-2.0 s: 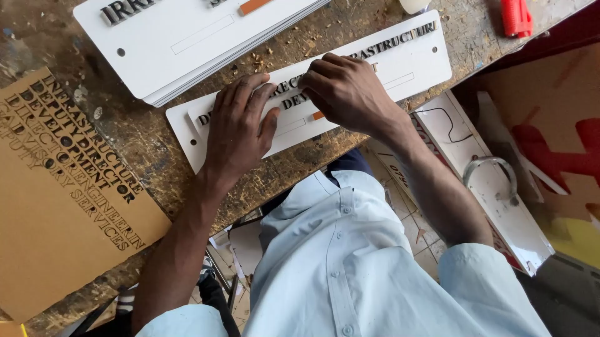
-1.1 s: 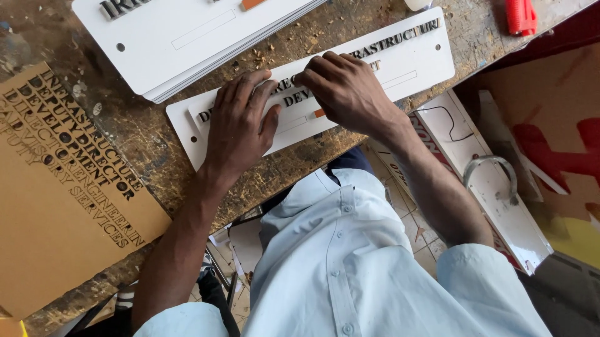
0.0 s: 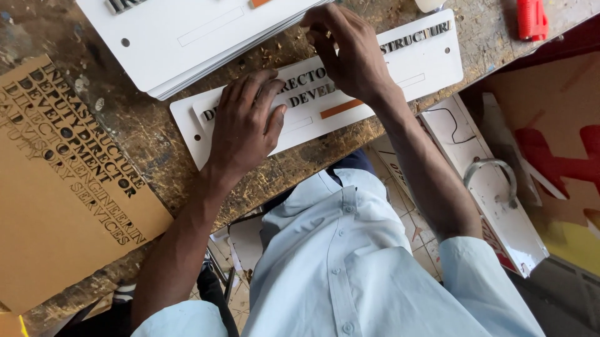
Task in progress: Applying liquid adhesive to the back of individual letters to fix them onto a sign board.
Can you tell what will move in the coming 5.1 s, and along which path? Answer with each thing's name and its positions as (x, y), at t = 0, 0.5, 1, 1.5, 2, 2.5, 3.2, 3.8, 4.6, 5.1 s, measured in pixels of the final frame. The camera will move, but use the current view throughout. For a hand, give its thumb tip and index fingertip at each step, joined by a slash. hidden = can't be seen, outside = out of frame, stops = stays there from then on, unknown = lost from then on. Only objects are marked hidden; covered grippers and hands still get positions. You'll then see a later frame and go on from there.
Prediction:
right hand: (311, 29)/(308, 26) (310, 29)/(310, 30) (316, 54)/(323, 53) (322, 90)/(320, 91) (322, 89)/(321, 91) (322, 88)/(318, 90) (322, 86)/(319, 85) (326, 92)/(325, 86) (321, 29)/(321, 28) (323, 41)/(322, 44)

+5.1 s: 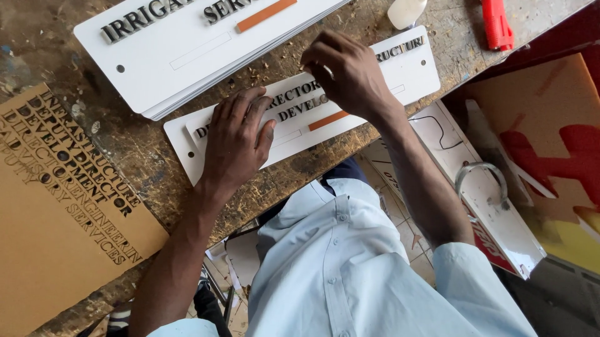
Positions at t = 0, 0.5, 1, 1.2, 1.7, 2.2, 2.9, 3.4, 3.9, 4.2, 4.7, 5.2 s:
right hand: (307, 61)/(306, 64) (308, 99)/(305, 98) (316, 101)/(306, 100) (315, 99)/(306, 98) (324, 103)/(329, 96) (308, 98)/(313, 99) (313, 48)/(312, 51) (315, 45)/(305, 51) (313, 103)/(306, 104) (314, 106)/(305, 104) (316, 101)/(310, 103) (308, 71)/(308, 69)

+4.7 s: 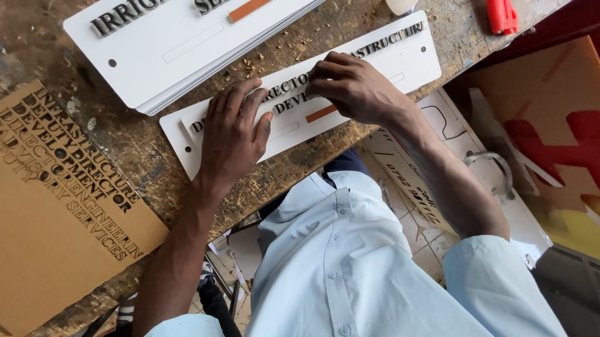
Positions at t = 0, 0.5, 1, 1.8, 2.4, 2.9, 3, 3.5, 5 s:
right hand: (312, 91)/(306, 94) (303, 61)/(303, 58) (302, 95)/(298, 91) (309, 94)/(310, 92) (312, 89)/(297, 89) (306, 67)/(299, 67) (302, 88)/(303, 88) (311, 89)/(304, 87) (311, 36)/(314, 31)

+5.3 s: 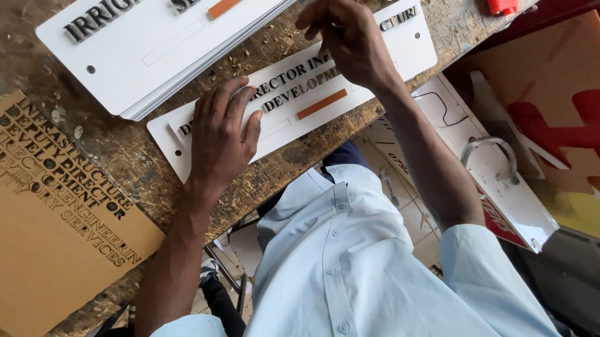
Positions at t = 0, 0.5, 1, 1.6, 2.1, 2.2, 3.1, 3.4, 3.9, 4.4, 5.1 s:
right hand: (330, 24)/(300, 25) (303, 95)/(298, 93) (304, 97)/(299, 92) (303, 48)/(309, 51) (295, 30)/(302, 22) (300, 29)/(297, 17) (299, 83)/(305, 82) stops

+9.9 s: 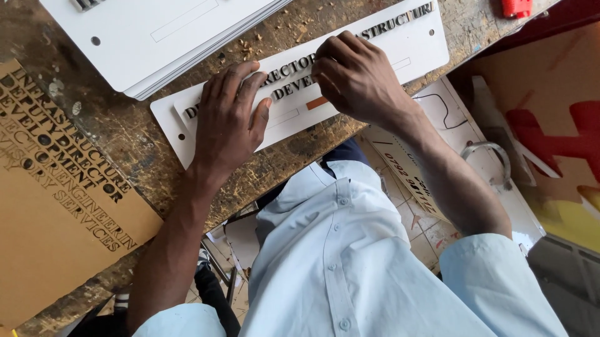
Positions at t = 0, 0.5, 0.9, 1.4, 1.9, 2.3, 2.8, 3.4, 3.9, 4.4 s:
right hand: (313, 74)/(316, 71) (310, 74)/(317, 72) (314, 70)/(315, 65) (317, 77)/(318, 76) (316, 28)/(311, 27) (314, 12)/(310, 3) (324, 77)/(320, 76) (321, 76)/(319, 73) (323, 70)/(318, 72) (319, 74)/(319, 71)

